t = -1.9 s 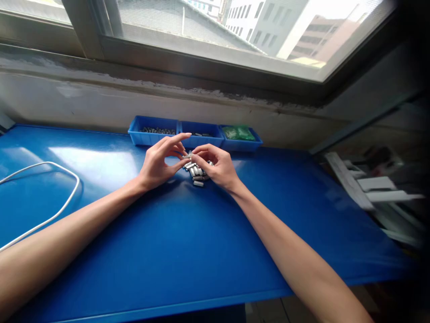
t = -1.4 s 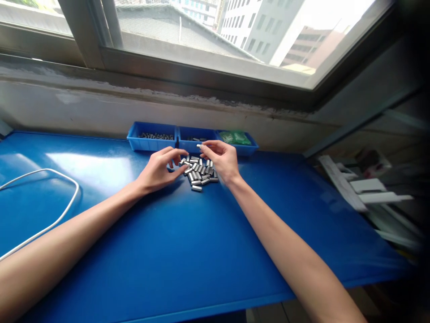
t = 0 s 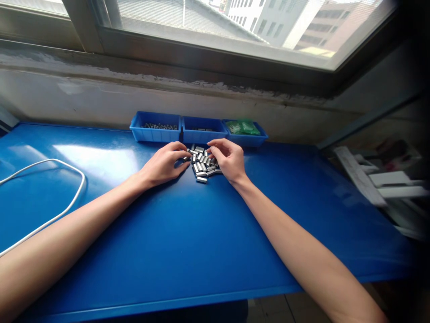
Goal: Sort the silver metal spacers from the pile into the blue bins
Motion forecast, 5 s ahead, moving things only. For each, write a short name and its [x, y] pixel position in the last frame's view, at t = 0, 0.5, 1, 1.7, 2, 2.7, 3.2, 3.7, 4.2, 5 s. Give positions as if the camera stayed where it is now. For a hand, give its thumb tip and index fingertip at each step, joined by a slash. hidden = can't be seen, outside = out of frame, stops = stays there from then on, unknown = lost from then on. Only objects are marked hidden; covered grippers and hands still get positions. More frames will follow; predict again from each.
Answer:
silver metal spacer: [189, 159] [187, 149] [193, 151] hidden hidden hidden hidden hidden hidden hidden
silver metal spacer: hidden hidden hidden [192, 152] [190, 152] [195, 152] [213, 129] hidden hidden hidden
silver metal spacer: hidden hidden hidden hidden hidden hidden hidden hidden [181, 149] [194, 152]
left hand: [190, 163]/[193, 158] [192, 152]/[186, 140] [195, 155]/[189, 136] [185, 154]/[187, 152] [185, 153]/[187, 149] [195, 158]/[195, 147] [189, 157]/[199, 152] [187, 154]/[195, 151] [182, 150]/[185, 147] [199, 158]/[191, 142]
right hand: [211, 147]/[207, 146] [208, 148]/[204, 146] [194, 151]/[193, 151] [212, 143]/[208, 130] [208, 151]/[202, 145] [198, 156]/[198, 151] [216, 131]/[219, 129] [210, 146]/[209, 139] [208, 148]/[206, 140] [197, 152]/[197, 151]

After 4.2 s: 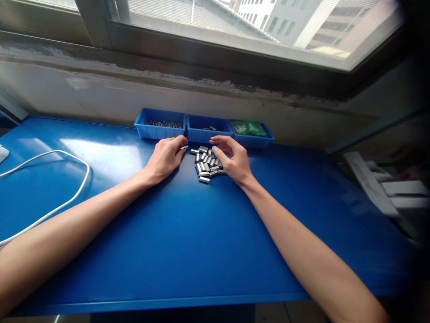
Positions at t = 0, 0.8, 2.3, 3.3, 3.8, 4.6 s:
silver metal spacer: [184, 148] [197, 151] [198, 150] [213, 129] hidden hidden
left hand: [186, 149]/[189, 146] [202, 157]/[195, 141] [201, 158]/[196, 137] [200, 163]/[202, 160] [192, 155]/[197, 153] [199, 153]/[194, 131]
right hand: [212, 147]/[210, 140] [201, 151]/[200, 150] [203, 152]/[200, 148] [217, 139]/[216, 132] [214, 143]/[212, 137] [203, 149]/[201, 143]

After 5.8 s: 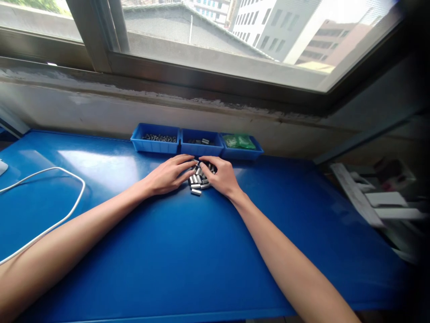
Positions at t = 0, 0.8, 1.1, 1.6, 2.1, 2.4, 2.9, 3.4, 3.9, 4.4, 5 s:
silver metal spacer: hidden [185, 166] [195, 159] [197, 163] hidden hidden hidden hidden hidden hidden hidden
silver metal spacer: hidden hidden hidden hidden hidden hidden [190, 164] [192, 159] [204, 150] hidden hidden
silver metal spacer: hidden hidden hidden hidden hidden hidden hidden hidden hidden [197, 172] [191, 161]
left hand: [194, 173]/[198, 164] [187, 165]/[188, 162] [199, 159]/[196, 154] [198, 164]/[195, 151] [200, 168]/[202, 172] [196, 169]/[198, 169] [193, 164]/[193, 159] [192, 161]/[189, 151] [194, 162]/[196, 159] [198, 174]/[199, 171] [194, 162]/[194, 160]
right hand: [201, 164]/[198, 160] [206, 163]/[200, 161] [207, 161]/[203, 156] [198, 165]/[197, 161] [212, 149]/[213, 140] [212, 156]/[211, 151] [213, 156]/[209, 152] [198, 165]/[196, 156] [201, 151]/[203, 148] [211, 150]/[210, 149] [209, 156]/[206, 152]

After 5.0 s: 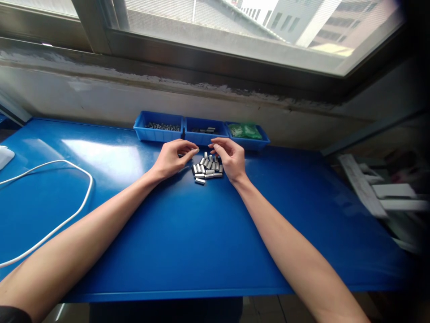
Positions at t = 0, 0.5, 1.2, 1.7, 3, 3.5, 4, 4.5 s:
silver metal spacer: [196, 151] [200, 152] [214, 134] hidden hidden hidden hidden hidden
silver metal spacer: hidden hidden hidden hidden [194, 148] [215, 136] hidden hidden
left hand: [199, 151]/[199, 149] [202, 155]/[195, 151] [204, 158]/[206, 154] [205, 166]/[207, 164] [194, 143]/[193, 145] [201, 153]/[202, 149] [193, 156]/[200, 155] [198, 157]/[198, 152]
right hand: [215, 145]/[212, 142] [204, 156]/[200, 151] [214, 135]/[216, 136] [219, 136]/[219, 137] [199, 156]/[198, 150] [214, 139]/[215, 138] [219, 136]/[220, 135] [215, 140]/[216, 138]

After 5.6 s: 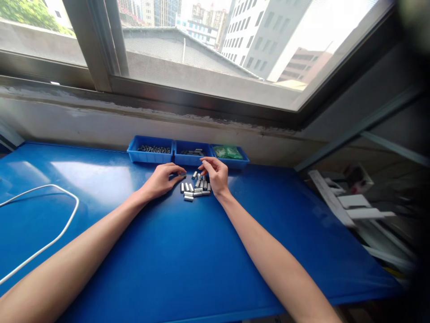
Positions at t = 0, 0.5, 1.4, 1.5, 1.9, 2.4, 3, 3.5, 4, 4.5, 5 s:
silver metal spacer: hidden hidden [185, 186] [184, 187] [181, 172] [186, 167] hidden hidden hidden hidden hidden
silver metal spacer: hidden hidden hidden hidden hidden hidden hidden [183, 180] [181, 180] [184, 170] [208, 152]
left hand: [185, 175]/[187, 173] [184, 168]/[183, 166] [182, 190]/[189, 185] [184, 190]/[189, 183] [184, 173]/[182, 168] [184, 169]/[182, 168] [180, 170]/[183, 168] [184, 174]/[186, 172] [187, 183]/[190, 176] [184, 174]/[182, 157] [190, 186]/[190, 182]
right hand: [204, 160]/[200, 160] [185, 173]/[185, 169] [199, 162]/[198, 160] [197, 165]/[194, 163] [196, 166]/[192, 164] [188, 170]/[189, 165] [202, 159]/[202, 157] [195, 166]/[193, 164] [195, 166]/[193, 163] [188, 173]/[185, 165] [206, 155]/[208, 153]

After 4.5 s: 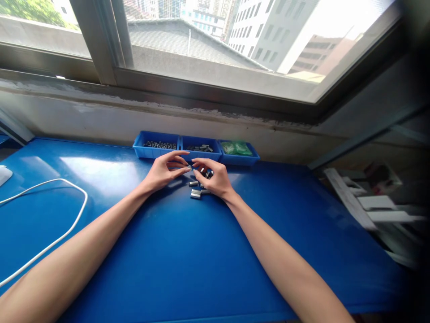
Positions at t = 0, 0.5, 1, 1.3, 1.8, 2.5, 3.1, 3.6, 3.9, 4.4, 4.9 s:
silver metal spacer: [191, 167] [216, 149] hidden hidden hidden hidden hidden hidden hidden hidden hidden
silver metal spacer: [193, 184] [195, 182] [191, 169] [188, 166] [206, 154] hidden hidden hidden hidden hidden hidden
silver metal spacer: hidden hidden hidden hidden [187, 164] [190, 172] [190, 169] [213, 150] hidden hidden hidden
silver metal spacer: hidden hidden hidden hidden hidden hidden hidden hidden hidden [192, 174] [194, 165]
left hand: [191, 171]/[189, 154] [197, 184]/[196, 179] [193, 170]/[193, 163] [189, 162]/[188, 159] [190, 162]/[192, 162] [192, 174]/[191, 173] [191, 166]/[190, 159] [198, 181]/[204, 176] [209, 180]/[216, 176] [193, 175]/[197, 173] [195, 163]/[193, 161]
right hand: [195, 170]/[191, 162] [213, 152]/[215, 149] [207, 160]/[205, 155] [193, 171]/[192, 161] [205, 157]/[207, 154] [214, 155]/[212, 152] [191, 173]/[189, 166] [215, 151]/[216, 147] [224, 151]/[220, 150] [219, 152]/[214, 152] [194, 170]/[193, 165]

